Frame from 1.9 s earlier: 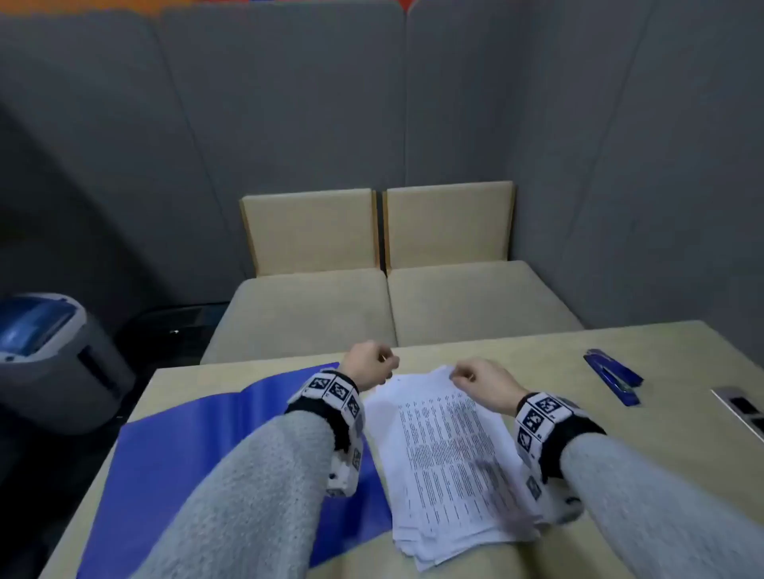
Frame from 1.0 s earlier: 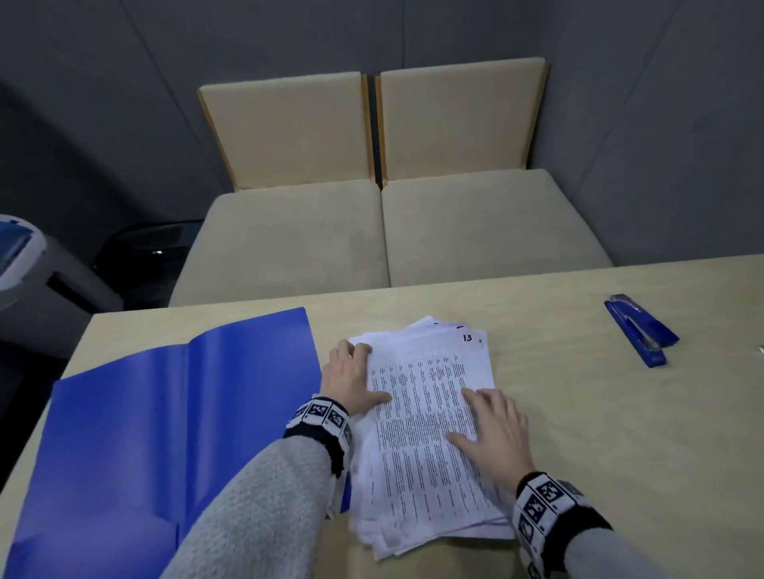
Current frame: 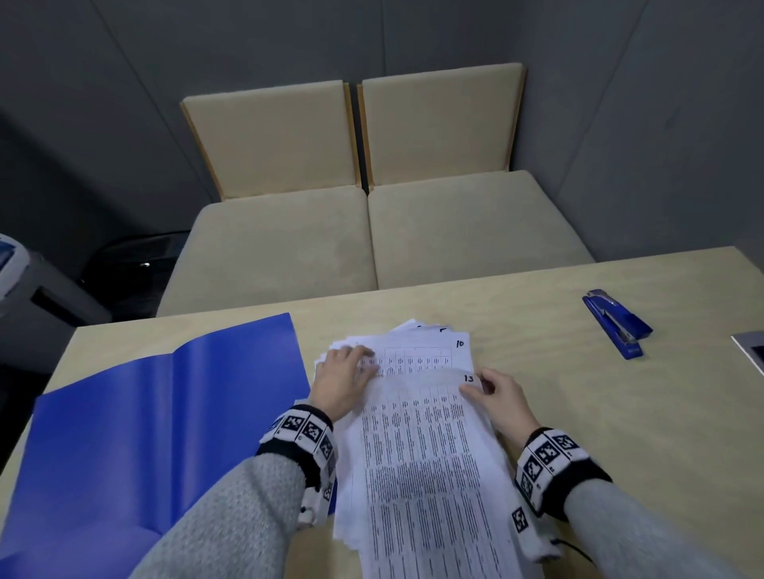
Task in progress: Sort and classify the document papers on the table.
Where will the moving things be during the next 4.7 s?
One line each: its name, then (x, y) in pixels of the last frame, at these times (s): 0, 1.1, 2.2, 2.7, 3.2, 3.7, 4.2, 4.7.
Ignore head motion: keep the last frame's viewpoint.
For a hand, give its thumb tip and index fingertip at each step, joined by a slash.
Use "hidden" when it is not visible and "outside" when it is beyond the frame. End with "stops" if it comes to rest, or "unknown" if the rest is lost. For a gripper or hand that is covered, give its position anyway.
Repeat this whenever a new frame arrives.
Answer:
stack of numbered printed papers: (418, 454) (423, 453) (427, 465) stops
left hand: (376, 365)/(373, 356) (370, 382)/(365, 383) (375, 392)/(365, 387) (378, 393)/(373, 393) (376, 381)/(379, 372) (380, 376)/(383, 372) (392, 364)/(403, 362) (402, 357)/(398, 362)

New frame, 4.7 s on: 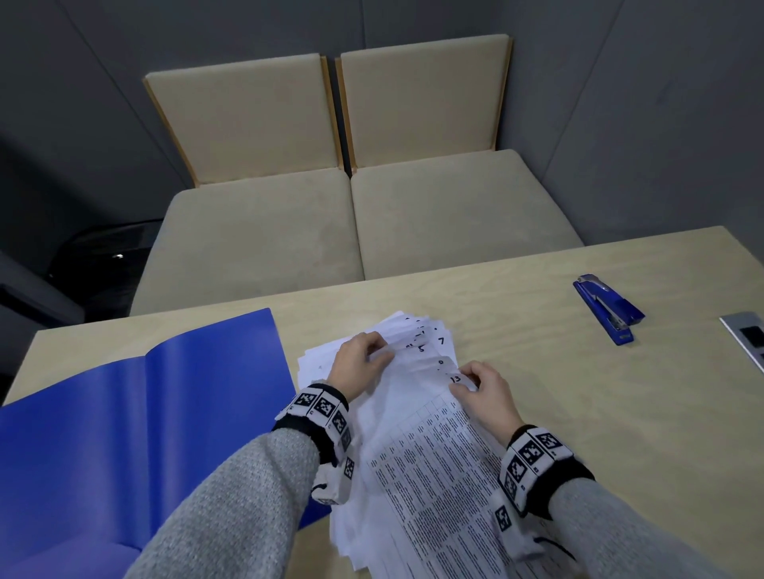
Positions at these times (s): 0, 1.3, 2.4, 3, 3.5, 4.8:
left hand: (390, 352)/(386, 358) (405, 378)/(393, 379) (387, 362)/(388, 365) (389, 366)/(390, 353) (393, 354)/(392, 353) (387, 354)/(397, 351)
right hand: (453, 385)/(454, 379) (462, 416)/(456, 392) (446, 400)/(456, 400) (433, 397)/(441, 394) (440, 399)/(447, 394) (423, 374)/(423, 361)

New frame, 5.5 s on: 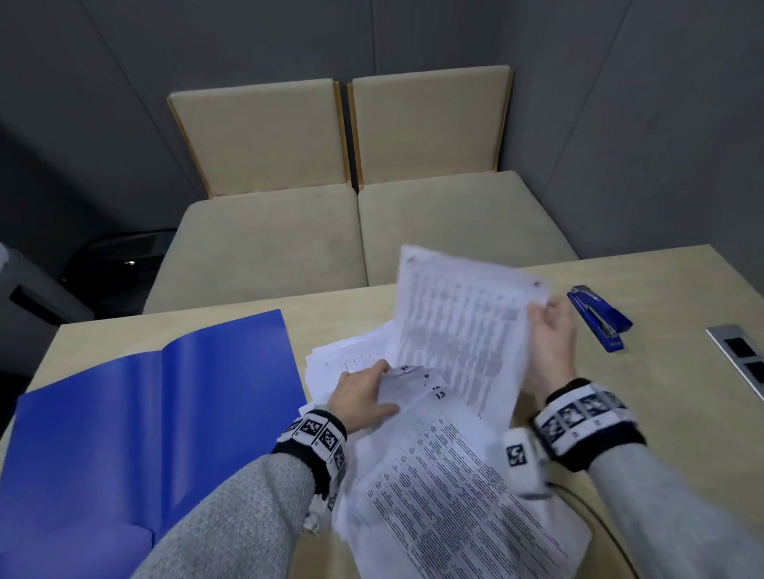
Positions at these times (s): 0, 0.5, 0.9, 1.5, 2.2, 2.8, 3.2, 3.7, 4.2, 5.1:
stack of numbered printed papers: (432, 470) (419, 469) (419, 461) (413, 457) stops
printed sheet numbered 1: (463, 334) (625, 478) (600, 423) stops
left hand: (403, 403)/(387, 382) (381, 385)/(388, 376) (389, 384)/(388, 364) (392, 343)/(390, 333) (386, 336)/(384, 335) (390, 357)/(393, 359) (399, 348)/(395, 355) (399, 358)/(401, 351) (394, 368)/(395, 366) (404, 370)/(399, 335)
right hand: (534, 303)/(537, 303) (669, 392)/(665, 387) (485, 355)/(476, 347) (434, 355)/(436, 348) (439, 366)/(430, 361) (454, 357)/(447, 350) (443, 353)/(450, 351) (443, 359)/(442, 357) (418, 361)/(426, 361) (437, 365)/(441, 360)

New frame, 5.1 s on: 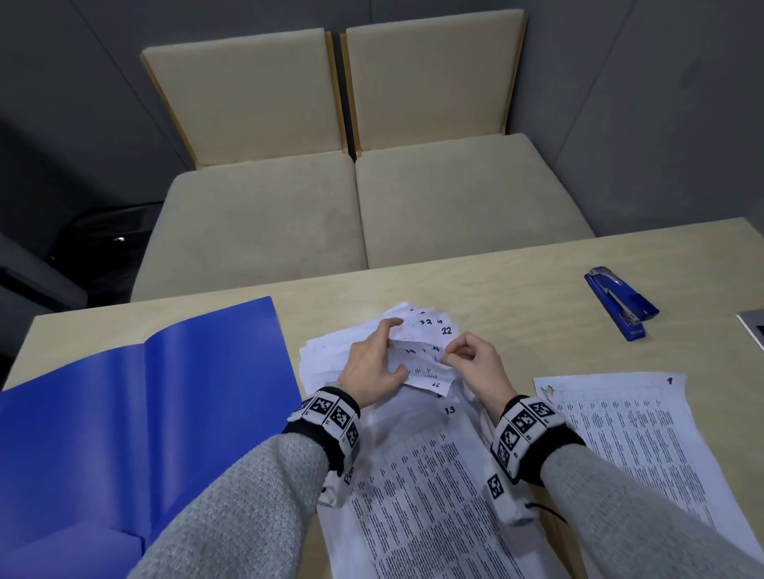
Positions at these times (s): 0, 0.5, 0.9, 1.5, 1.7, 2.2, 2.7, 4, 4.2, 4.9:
stack of numbered printed papers: (413, 462) (412, 460) (410, 461) (414, 462) (413, 461) (412, 460) (411, 461) (413, 462) (413, 461) (429, 459)
printed sheet numbered 1: (639, 467) (639, 467) (639, 467) (639, 467) (639, 467) (639, 467) (639, 467) (639, 467) (639, 467) (658, 544)
printed sheet numbered 3: hidden hidden hidden hidden hidden (426, 325) (564, 230) (571, 388) stops
printed sheet numbered 4: hidden hidden hidden hidden hidden hidden hidden (429, 368) (428, 368) (463, 352)
left hand: (405, 366)/(401, 327) (404, 365)/(404, 347) (394, 345)/(401, 347) (399, 365)/(396, 361) (403, 362)/(397, 358) (400, 364)/(394, 360) (401, 365)/(395, 362) (407, 363)/(400, 354) (407, 366)/(399, 354) (378, 344)/(378, 347)
right hand: (442, 359)/(447, 354) (432, 326)/(433, 323) (438, 316)/(442, 320) (450, 326)/(450, 324) (456, 336)/(444, 333) (474, 317)/(479, 321) (670, 228)/(680, 221) (448, 361)/(447, 348) (445, 357)/(447, 361) (661, 468)/(730, 436)

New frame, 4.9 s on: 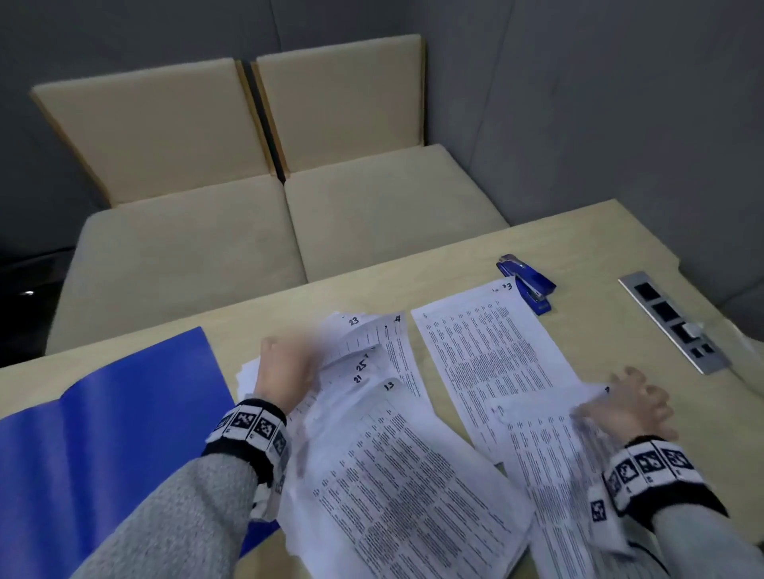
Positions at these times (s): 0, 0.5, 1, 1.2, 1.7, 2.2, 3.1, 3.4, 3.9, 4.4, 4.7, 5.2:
printed sheet numbered 1: (571, 484) (577, 488) (569, 477) (569, 467) (546, 450) (668, 452) (564, 422) (564, 411) stops
printed sheet numbered 3: (495, 364) (481, 365) (471, 361) (470, 357) (465, 349) (628, 317) (513, 355) stops
printed sheet numbered 4: (394, 349) (392, 360) (384, 352) (382, 346) (350, 251) (394, 277) (464, 313) stops
left hand: (314, 356)/(314, 359) (318, 375)/(327, 364) (302, 344)/(308, 342) (308, 349)/(314, 337) (239, 243)/(250, 229) (336, 275)/(320, 261) (421, 318)/(424, 300) (326, 348)/(306, 341) (340, 411)/(355, 391) (336, 383)/(339, 372) (323, 380)/(325, 363) (324, 379)/(328, 363)
right hand: (574, 420)/(622, 381) (567, 428)/(603, 397) (580, 413)/(586, 393) (578, 391)/(575, 359) (528, 380)/(543, 364) (693, 379)/(692, 372) (571, 356)/(600, 340) (425, 358)/(419, 359) (408, 363)/(397, 361) (366, 358)/(372, 357) (373, 337)/(371, 338) (371, 335)/(377, 348)

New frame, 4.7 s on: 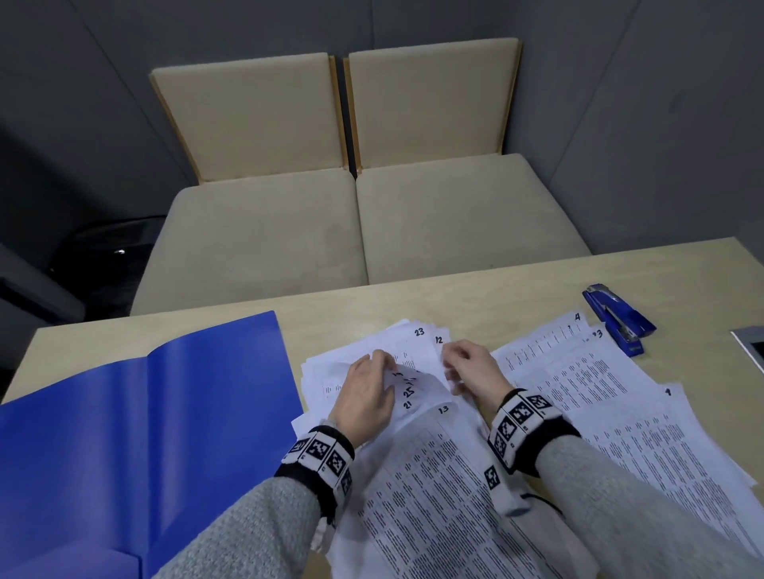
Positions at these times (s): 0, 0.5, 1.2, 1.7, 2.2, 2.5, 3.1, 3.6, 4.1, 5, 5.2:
left hand: (388, 386)/(393, 370) (389, 385)/(395, 370) (390, 383)/(398, 378) (395, 390)/(395, 363) (404, 390)/(399, 377) (392, 391)/(392, 368) (376, 401)/(383, 389) (382, 396)/(391, 379) (370, 401)/(383, 387) (383, 392)/(394, 367) (371, 405)/(389, 387)
right hand: (442, 350)/(439, 350) (443, 349)/(445, 362) (446, 354)/(451, 362) (440, 355)/(442, 345) (428, 365)/(429, 370) (421, 362)/(426, 354) (438, 356)/(439, 344) (431, 352)/(432, 355) (430, 350)/(435, 351) (430, 346)/(420, 374) (422, 372)/(422, 365)

